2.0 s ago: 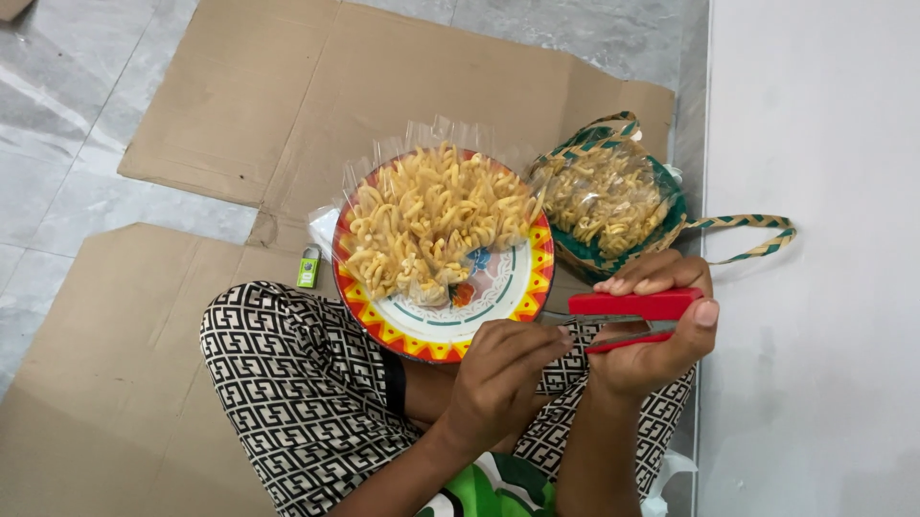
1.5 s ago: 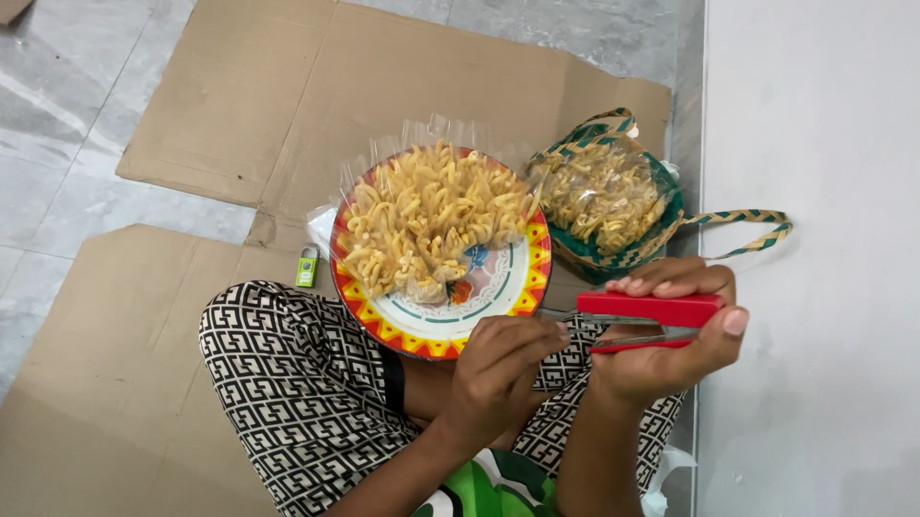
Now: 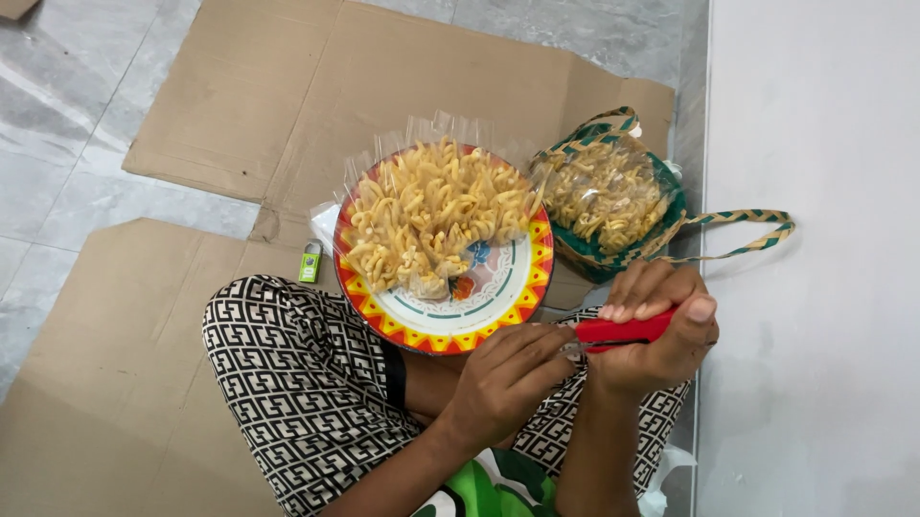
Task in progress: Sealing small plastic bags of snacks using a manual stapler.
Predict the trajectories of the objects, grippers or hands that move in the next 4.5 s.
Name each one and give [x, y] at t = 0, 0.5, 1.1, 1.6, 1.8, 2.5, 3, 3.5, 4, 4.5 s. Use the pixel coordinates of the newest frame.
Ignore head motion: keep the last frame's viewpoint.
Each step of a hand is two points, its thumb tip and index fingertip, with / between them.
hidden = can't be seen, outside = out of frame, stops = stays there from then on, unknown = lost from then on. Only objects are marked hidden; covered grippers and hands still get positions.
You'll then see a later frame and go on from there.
red stapler: [627, 332] [630, 325] [661, 320] [628, 329] [627, 331] [602, 332] [589, 333] [563, 329] [580, 326] [589, 308]
small clear snack bag: [569, 348] [557, 341] [551, 326] [558, 341] [557, 343] [537, 356] [526, 349] [510, 344] [519, 340] [515, 337]
left hand: [564, 379]/[570, 361] [552, 359]/[550, 340] [546, 341]/[542, 329] [555, 358]/[550, 346] [553, 357]/[550, 345] [559, 364]/[561, 310] [550, 366]/[548, 318] [528, 359]/[523, 319] [533, 357]/[537, 307] [530, 345]/[524, 289]
right hand: [708, 303]/[651, 313] [710, 310]/[655, 304] [752, 327]/[690, 304] [711, 326]/[649, 308] [710, 328]/[648, 312] [678, 307]/[627, 316] [613, 309]/[591, 320] [579, 304]/[562, 315] [620, 295]/[584, 310] [660, 288]/[609, 286]

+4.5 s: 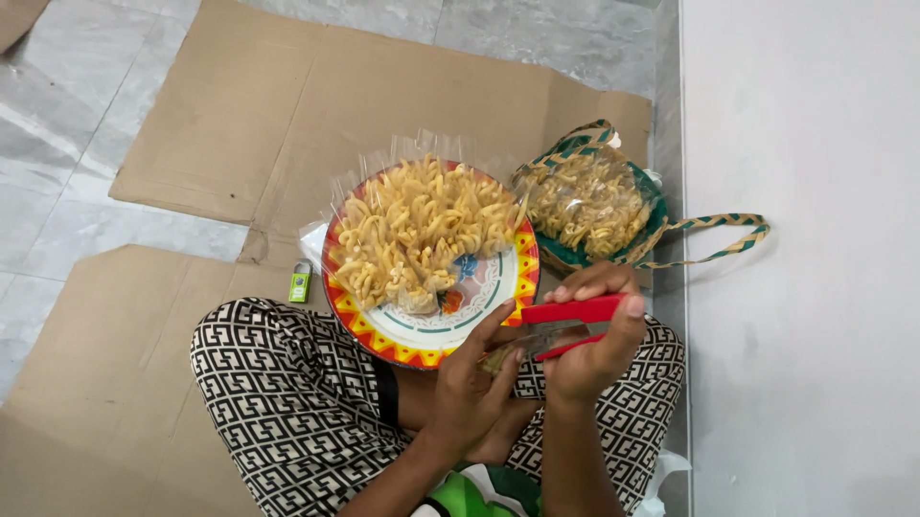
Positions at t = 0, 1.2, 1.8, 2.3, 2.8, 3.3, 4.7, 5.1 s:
red stapler: [572, 322] [579, 323] [701, 300] [626, 233] [576, 226] [584, 224] [608, 294] [596, 299]
small clear snack bag: [503, 352] [507, 341] [629, 271] [593, 232] [561, 214] hidden hidden hidden
left hand: [519, 359]/[510, 303] [497, 339]/[500, 313] [358, 301]/[350, 276] [177, 313]/[152, 294] [197, 293]/[176, 275] [205, 299]/[182, 273] [226, 309]/[216, 292] [249, 314]/[251, 295]
right hand: [639, 300]/[591, 298] [543, 327]/[551, 321] [668, 284]/[672, 283] [608, 231]/[614, 225] [568, 228]/[572, 221] [574, 223]/[578, 220] [652, 257]/[614, 268] [605, 256]/[590, 257]

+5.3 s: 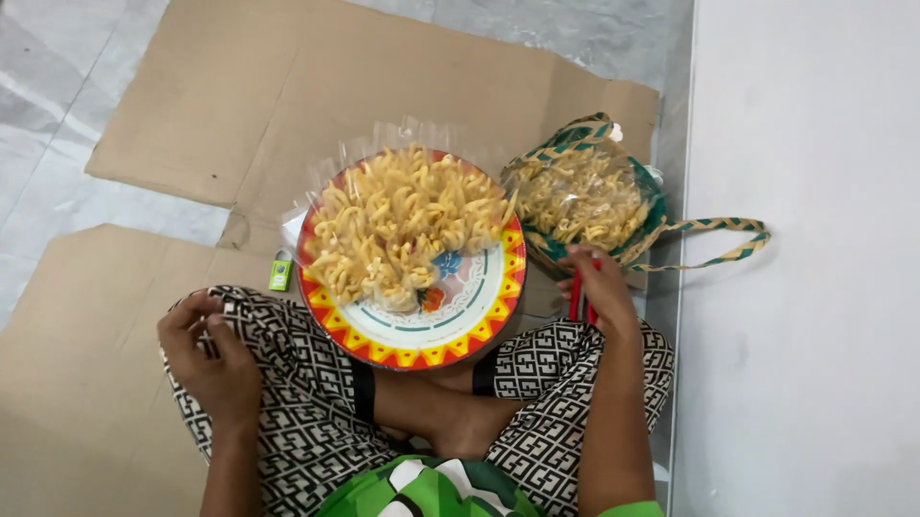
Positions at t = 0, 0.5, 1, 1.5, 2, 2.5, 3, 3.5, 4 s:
red stapler: [584, 290] [566, 271] [569, 275] [556, 252] [573, 262] [585, 281] [551, 331] [552, 374] [545, 375]
left hand: [217, 321]/[208, 300] [221, 310]/[206, 287] [227, 308]/[215, 284] [226, 309]/[213, 288] [229, 308]/[218, 288] [263, 327]/[260, 310] [524, 392]/[535, 349] [523, 400]/[515, 344] [377, 321]/[377, 283]
right hand: [573, 250]/[569, 251] [566, 232]/[567, 214] [570, 240]/[568, 219] [560, 221]/[546, 219] [584, 232]/[571, 226] [623, 273]/[607, 249] [588, 310]/[577, 292] [599, 330]/[565, 337] [576, 319]/[554, 340]

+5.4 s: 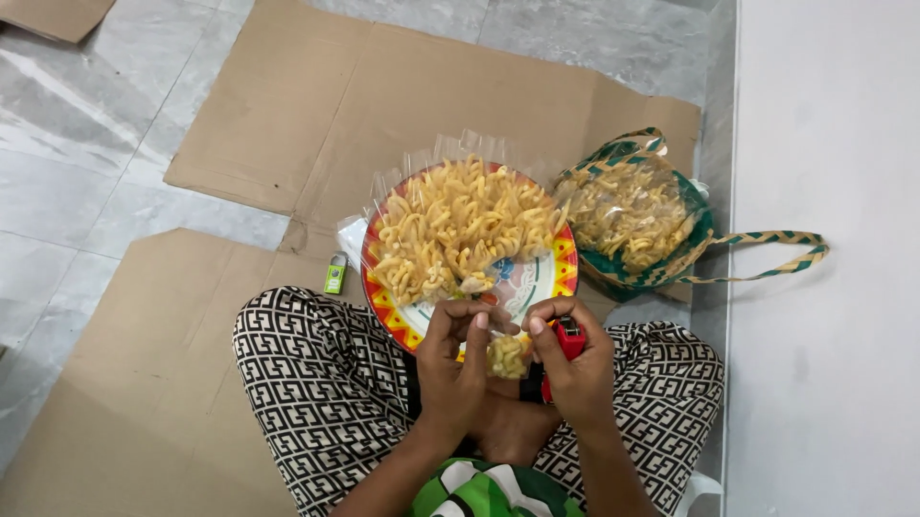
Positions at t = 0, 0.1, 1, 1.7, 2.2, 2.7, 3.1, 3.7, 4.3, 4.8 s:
red stapler: [565, 348] [566, 347] [571, 353] [591, 351] [596, 351] [596, 357] [630, 354] [679, 361] [679, 400] [678, 403]
small clear snack bag: [506, 349] [508, 347] [520, 353] [533, 351] [533, 347] [540, 350] [540, 348] [568, 359] [555, 384] [559, 386]
left hand: [487, 324]/[489, 311] [491, 321]/[492, 308] [504, 323]/[516, 316] [525, 343]/[538, 319] [531, 356]/[542, 328] [531, 358]/[546, 330] [534, 363]/[548, 339] [566, 408]/[573, 367] [574, 409]/[585, 393] [576, 412]/[592, 393]
right hand: [533, 326]/[535, 322] [538, 324]/[539, 322] [543, 329]/[548, 326] [565, 323]/[571, 322] [565, 326]/[569, 325] [563, 329]/[569, 326] [676, 310]/[647, 322] [780, 371]/[692, 330] [789, 443]/[687, 382] [785, 437]/[688, 391]

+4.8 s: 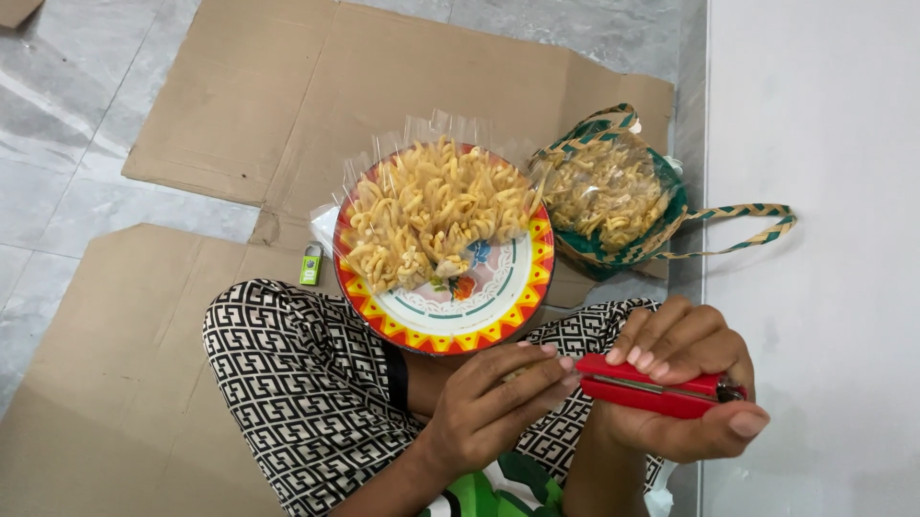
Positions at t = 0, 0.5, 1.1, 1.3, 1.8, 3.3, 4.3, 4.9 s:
red stapler: [657, 388] [652, 371] [643, 352] [637, 345] [648, 343] [638, 348] [645, 344] [683, 315]
small clear snack bag: [540, 373] [563, 374] [559, 357] [559, 359] [568, 362] [569, 355] [565, 355] [529, 360]
left hand: [558, 399]/[572, 380] [564, 401]/[577, 379] [547, 382]/[555, 360] [547, 384]/[557, 359] [554, 384]/[567, 364] [554, 387]/[572, 364] [548, 381]/[564, 358] [521, 356]/[526, 320]
right hand: [762, 418]/[667, 376] [757, 373]/[668, 360] [729, 346]/[657, 318] [722, 322]/[651, 309] [735, 311]/[650, 307] [726, 320]/[656, 324] [722, 308]/[649, 312] [770, 290]/[710, 285]

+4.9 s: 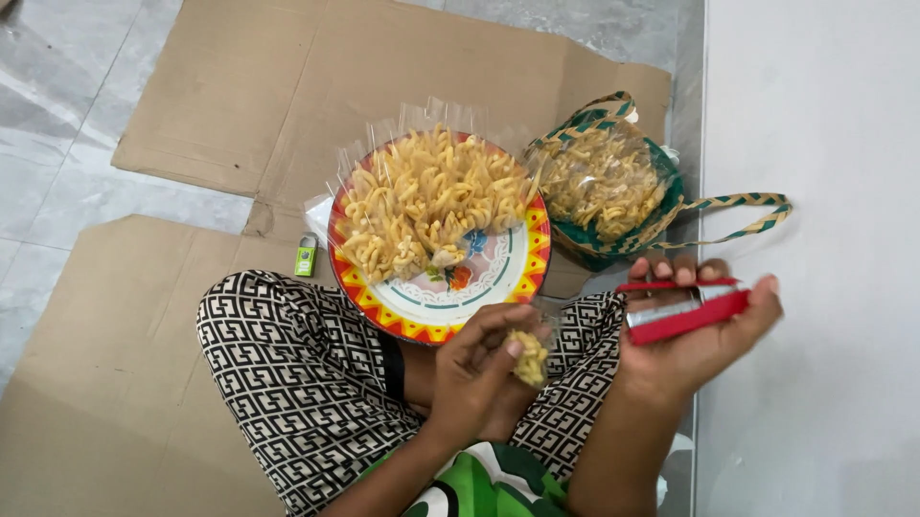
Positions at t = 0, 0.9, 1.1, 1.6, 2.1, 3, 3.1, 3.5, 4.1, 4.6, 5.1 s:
red stapler: [684, 307] [638, 268] [633, 285] [578, 312] [578, 303] [659, 302] [643, 305] [612, 313] [611, 320] [600, 330] [599, 328]
small clear snack bag: [529, 353] [505, 353] [504, 355] [510, 332] [500, 348] [553, 337] [556, 337] [548, 344] [543, 351] [531, 351] [524, 354]
left hand: [521, 349]/[526, 313] [506, 351]/[517, 306] [500, 350]/[505, 324] [505, 348]/[498, 329] [490, 329]/[475, 310] [539, 377]/[548, 340] [545, 381]/[554, 345] [550, 382]/[556, 355] [552, 379]/[557, 361] [542, 361]/[553, 319] [549, 366]/[553, 323]
right hand: [772, 282]/[712, 277] [700, 250]/[648, 222] [623, 273]/[618, 262] [535, 326]/[539, 317] [535, 312]/[543, 308] [743, 305]/[657, 279] [721, 306]/[640, 282] [682, 326]/[611, 292] [636, 298]/[609, 299] [585, 305]/[589, 316] [595, 298]/[589, 311]

